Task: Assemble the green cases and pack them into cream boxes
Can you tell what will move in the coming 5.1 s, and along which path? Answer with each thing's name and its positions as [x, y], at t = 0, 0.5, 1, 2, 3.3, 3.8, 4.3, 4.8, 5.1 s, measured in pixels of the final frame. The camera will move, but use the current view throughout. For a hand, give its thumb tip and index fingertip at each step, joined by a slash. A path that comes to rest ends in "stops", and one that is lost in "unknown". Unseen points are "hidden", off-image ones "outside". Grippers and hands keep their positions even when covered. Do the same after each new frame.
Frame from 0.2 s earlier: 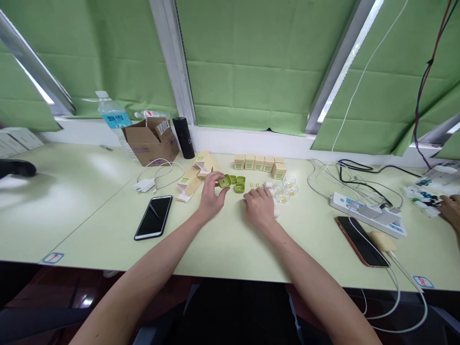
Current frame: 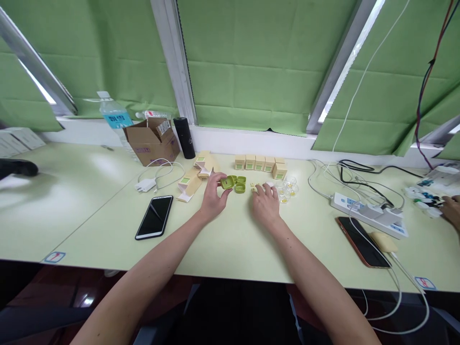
green plastic case: [226, 183] [228, 185] [229, 183] [238, 190] [240, 195] stops
left hand: [230, 188]/[226, 178] [231, 189]/[229, 180] [231, 189]/[228, 178] [239, 196]/[238, 183] [243, 201]/[243, 188] [246, 204]/[245, 191] [245, 204]/[246, 191] [247, 207]/[249, 193] [245, 204]/[247, 188]
right hand: [259, 200]/[253, 198] [256, 199]/[250, 198] [250, 191]/[250, 192] [247, 193]/[248, 189] [250, 196]/[242, 193] [249, 195]/[243, 197] [250, 196]/[245, 201] [248, 198]/[243, 203] [248, 198]/[239, 195]

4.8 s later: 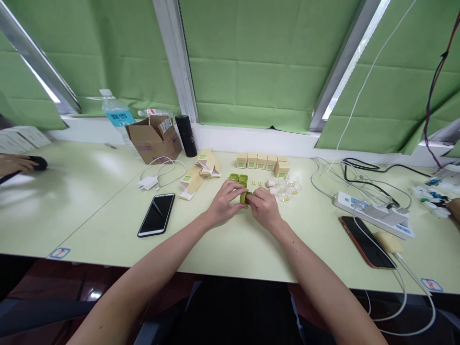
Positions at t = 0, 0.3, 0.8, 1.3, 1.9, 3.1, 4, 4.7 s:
left hand: [248, 206]/[250, 191] [247, 202]/[248, 187] [248, 202]/[248, 188] [249, 205]/[250, 190] [247, 200]/[245, 184] [238, 187]/[236, 193] [244, 198]/[244, 185] [244, 197]/[244, 185]
right hand: [250, 197]/[244, 201] [249, 196]/[240, 193] [249, 194]/[245, 193] [250, 196]/[246, 200] [247, 198]/[244, 185] [245, 197]/[249, 186] [247, 198]/[243, 190] [247, 198]/[239, 195]

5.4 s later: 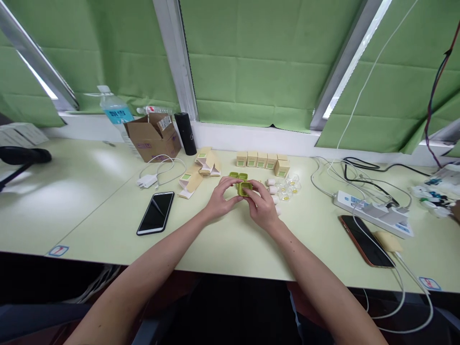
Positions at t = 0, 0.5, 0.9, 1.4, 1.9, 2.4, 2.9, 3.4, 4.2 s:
white cylindrical insert: hidden hidden [274, 210] [274, 210] [273, 208] [253, 186] [252, 192] stops
right hand: [248, 197]/[240, 190] [266, 188]/[261, 178] [282, 213]/[278, 204] [278, 193]/[277, 191] [280, 210]/[277, 211] [252, 184]/[252, 184] [251, 190]/[250, 192] stops

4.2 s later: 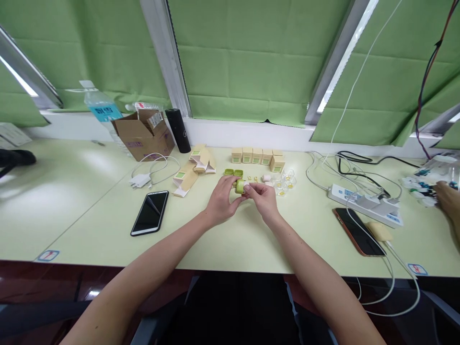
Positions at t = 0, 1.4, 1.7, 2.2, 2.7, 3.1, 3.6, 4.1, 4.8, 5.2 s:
green plastic case: [240, 187] [237, 184] [236, 185] [235, 186] [236, 186] [235, 186] [237, 187] [233, 182] [230, 175] [231, 176]
white cylindrical insert: [246, 186] [239, 190] [238, 190] [237, 188] [237, 189] [239, 188] [241, 187] [238, 183] [235, 176] [235, 176]
left hand: [243, 195]/[241, 180] [243, 189]/[246, 182] [243, 188]/[245, 181] [243, 192]/[244, 186] [242, 191]/[245, 187] [243, 191]/[246, 186] [236, 189]/[243, 187] [236, 188]/[239, 176] [233, 184]/[228, 170] [234, 184]/[228, 170]
right hand: [243, 185]/[242, 188] [242, 193]/[236, 184] [242, 193]/[235, 185] [241, 194]/[238, 179] [241, 193]/[236, 182] [242, 193]/[236, 183] [243, 191]/[240, 181] [244, 192]/[239, 177] [302, 175]/[299, 170] [291, 172]/[285, 175]

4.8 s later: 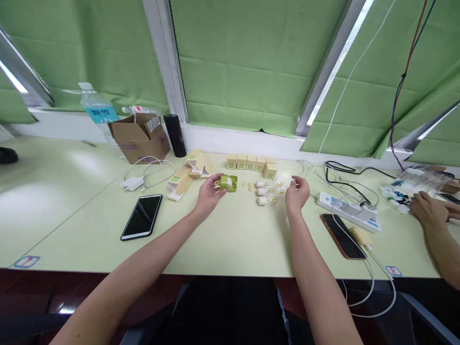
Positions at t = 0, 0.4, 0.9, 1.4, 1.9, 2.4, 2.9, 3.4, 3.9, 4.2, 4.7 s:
green plastic case: [225, 181] [226, 182] [225, 182] [219, 179] [223, 181] [229, 185] stops
small yellow loop clip: [218, 183] [218, 184] [218, 184] [214, 180] [219, 182] [225, 183] [230, 184] stops
clear plastic cover: [285, 181] [281, 183] [289, 176] [245, 185] [237, 190] [236, 192] [237, 192] [233, 191] stops
left hand: [227, 189]/[223, 176] [228, 190]/[223, 176] [229, 189]/[224, 175] [225, 186]/[220, 172] [225, 188]/[222, 174] [230, 194]/[230, 180] [229, 191]/[227, 180] [232, 190]/[224, 183] [232, 190]/[229, 183] stops
right hand: [293, 182]/[290, 178] [283, 179]/[277, 182] [292, 170]/[291, 169] [239, 189]/[252, 176] [232, 195]/[237, 183] [229, 196]/[234, 185] [229, 196]/[239, 186] [229, 196]/[239, 183] [231, 194]/[235, 181] [231, 194]/[234, 182] [233, 194]/[236, 179]

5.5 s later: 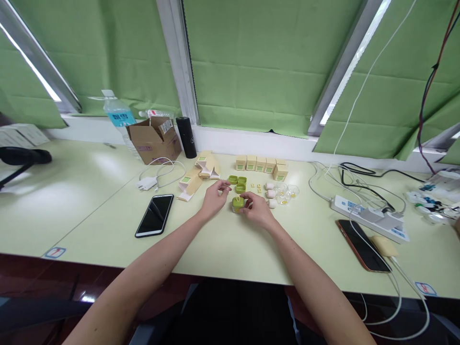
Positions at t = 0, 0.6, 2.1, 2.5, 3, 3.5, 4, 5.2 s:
open cream box: [206, 162] [206, 162] [245, 173] [247, 178] [246, 184] [246, 185] [247, 185] [243, 187]
left hand: [230, 189]/[230, 186] [212, 179]/[214, 174] [241, 183]/[237, 168] [238, 188]/[238, 174] [240, 191]/[243, 180] [242, 191]/[244, 183] [241, 196]/[245, 181] [239, 190]/[239, 182]
right hand: [240, 211]/[239, 200] [237, 209]/[239, 215] [243, 196]/[245, 176] [251, 193]/[250, 177] [249, 193]/[250, 180] [249, 191]/[248, 180] [252, 189]/[250, 179] [248, 196]/[247, 180]

